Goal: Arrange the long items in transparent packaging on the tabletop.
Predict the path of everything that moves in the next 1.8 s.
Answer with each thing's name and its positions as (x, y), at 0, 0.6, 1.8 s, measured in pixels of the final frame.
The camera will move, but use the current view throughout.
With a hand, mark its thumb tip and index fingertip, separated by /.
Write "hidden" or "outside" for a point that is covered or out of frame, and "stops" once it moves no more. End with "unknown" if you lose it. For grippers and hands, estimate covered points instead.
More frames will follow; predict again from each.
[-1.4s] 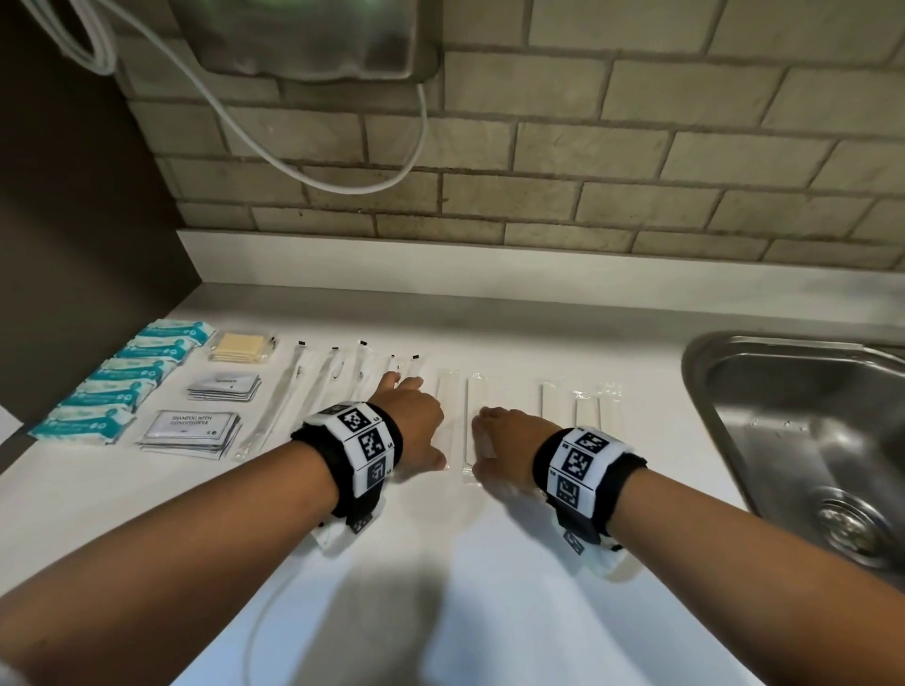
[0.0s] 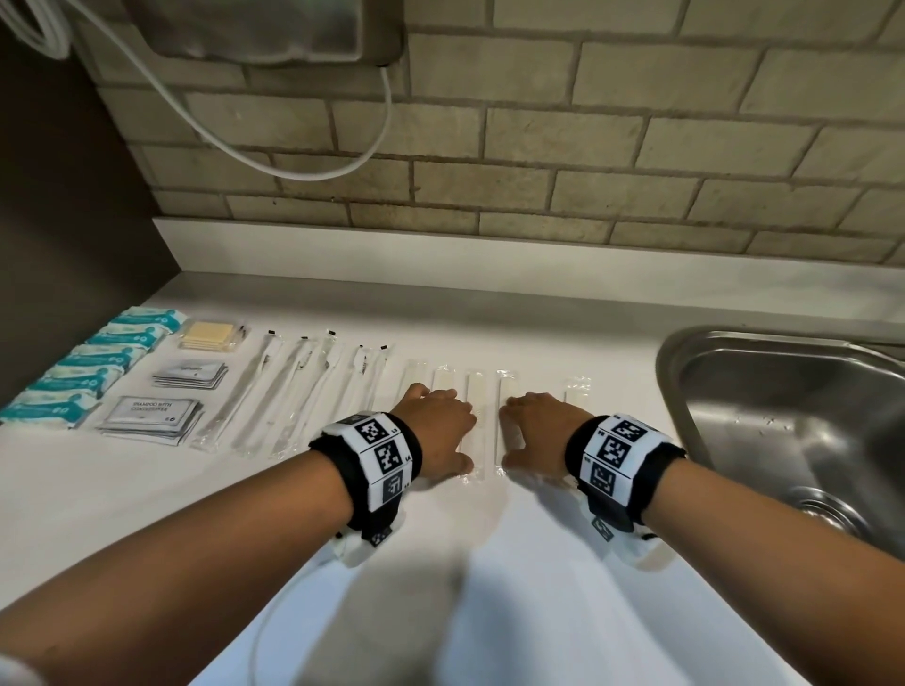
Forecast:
white comb in clear wrapper: (578, 419) (578, 424) (543, 419)
left hand: (476, 460)/(464, 429) (507, 446)/(492, 425) (519, 458)/(511, 412)
right hand: (512, 457)/(515, 443) (554, 457)/(552, 442) (536, 448)/(542, 435)

